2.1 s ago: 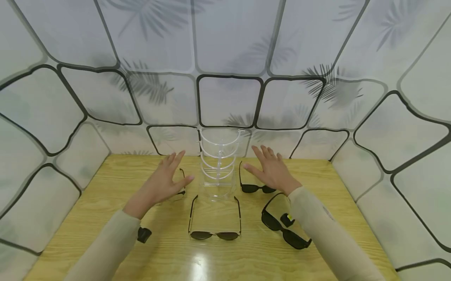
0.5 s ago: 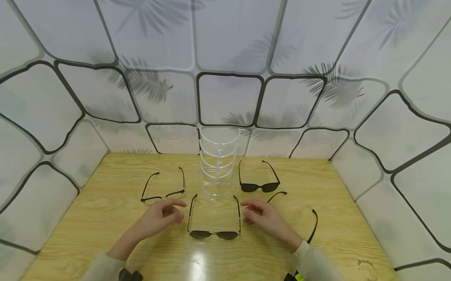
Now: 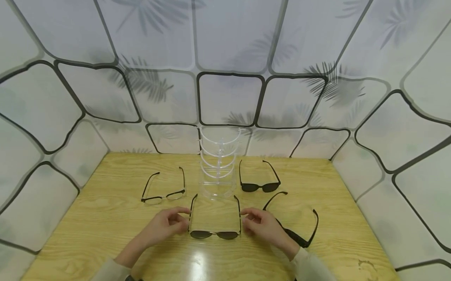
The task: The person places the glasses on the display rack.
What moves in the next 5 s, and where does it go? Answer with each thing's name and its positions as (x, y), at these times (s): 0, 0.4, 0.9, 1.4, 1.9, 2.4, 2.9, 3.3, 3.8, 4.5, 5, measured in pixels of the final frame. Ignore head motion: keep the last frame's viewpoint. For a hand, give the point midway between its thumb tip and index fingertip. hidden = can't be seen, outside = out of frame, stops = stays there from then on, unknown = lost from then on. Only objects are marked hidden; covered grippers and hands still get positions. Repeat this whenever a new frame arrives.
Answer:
thin metal-framed sunglasses: (214, 233) (215, 233) (214, 233) (215, 223) (215, 205) (216, 195) (216, 189) (216, 184) (216, 183) stops
left hand: (190, 217) (193, 217) (193, 217) (193, 209) (193, 193) (195, 183) (195, 178) (195, 174) (196, 174) (197, 172) (199, 172)
right hand: (241, 216) (238, 219) (236, 219) (239, 206) (237, 191) (237, 183) (236, 178) (236, 175) stops

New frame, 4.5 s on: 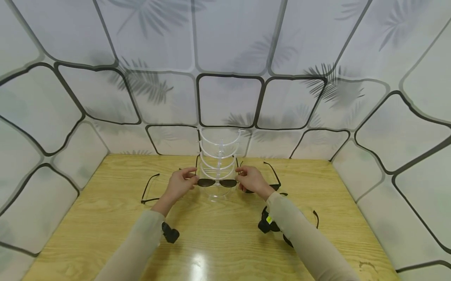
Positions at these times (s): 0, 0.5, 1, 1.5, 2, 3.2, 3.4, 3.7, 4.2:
left hand: (197, 173) (199, 173) (200, 174) (200, 173) (200, 172) (184, 171) (174, 173) (160, 177) (147, 186)
right hand: (235, 173) (234, 174) (234, 174) (234, 174) (234, 175) (231, 176) (224, 179) (211, 182) (193, 189)

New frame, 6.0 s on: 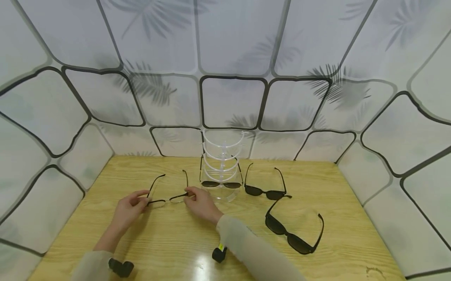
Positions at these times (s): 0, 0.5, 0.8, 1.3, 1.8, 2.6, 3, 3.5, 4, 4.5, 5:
clear-lens eyeglasses: (168, 200) (168, 199) (171, 200) (179, 203) (187, 207) (206, 204) (215, 194) (217, 185) (219, 180) (220, 176) (221, 175)
left hand: (149, 195) (147, 193) (149, 193) (158, 194) (167, 197) (187, 191) (195, 183) (197, 175) (199, 170) (202, 168) (203, 168)
right hand: (185, 194) (185, 190) (189, 188) (200, 189) (209, 194) (229, 195) (236, 183) (239, 173) (240, 168) (241, 167) (242, 165)

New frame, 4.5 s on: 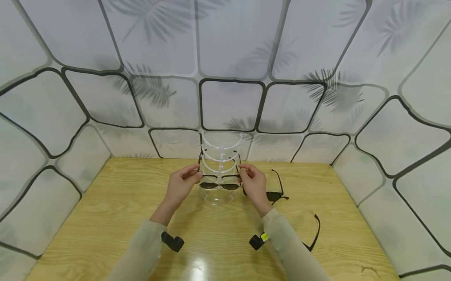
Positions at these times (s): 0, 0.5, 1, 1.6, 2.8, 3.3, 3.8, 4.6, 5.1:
left hand: (201, 169) (202, 169) (202, 169) (202, 170) (196, 175) (214, 183) (238, 190) (247, 189) (250, 188)
right hand: (239, 168) (240, 166) (240, 167) (240, 167) (252, 164) (273, 169) (282, 176) (280, 185) (283, 182)

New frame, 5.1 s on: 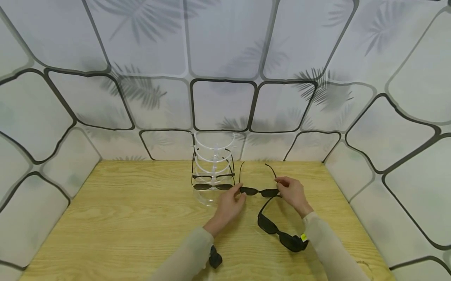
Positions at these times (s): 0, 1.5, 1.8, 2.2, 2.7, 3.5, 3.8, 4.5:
rounded black sunglasses: (259, 191) (263, 196) (260, 199) (256, 201) (247, 201) (226, 189) (221, 183) (217, 172)
left hand: (244, 188) (242, 192) (238, 197) (233, 202) (223, 203) (199, 186) (196, 177) (194, 166)
right hand: (277, 181) (281, 179) (277, 179) (271, 179) (262, 179) (245, 173) (241, 167) (237, 158)

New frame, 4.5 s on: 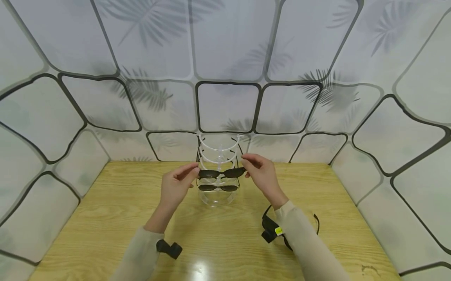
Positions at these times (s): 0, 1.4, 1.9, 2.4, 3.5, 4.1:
left hand: (199, 167) (198, 160) (198, 160) (197, 160) (226, 194) (241, 202)
right hand: (241, 159) (238, 156) (238, 155) (240, 155) (274, 184) (305, 208)

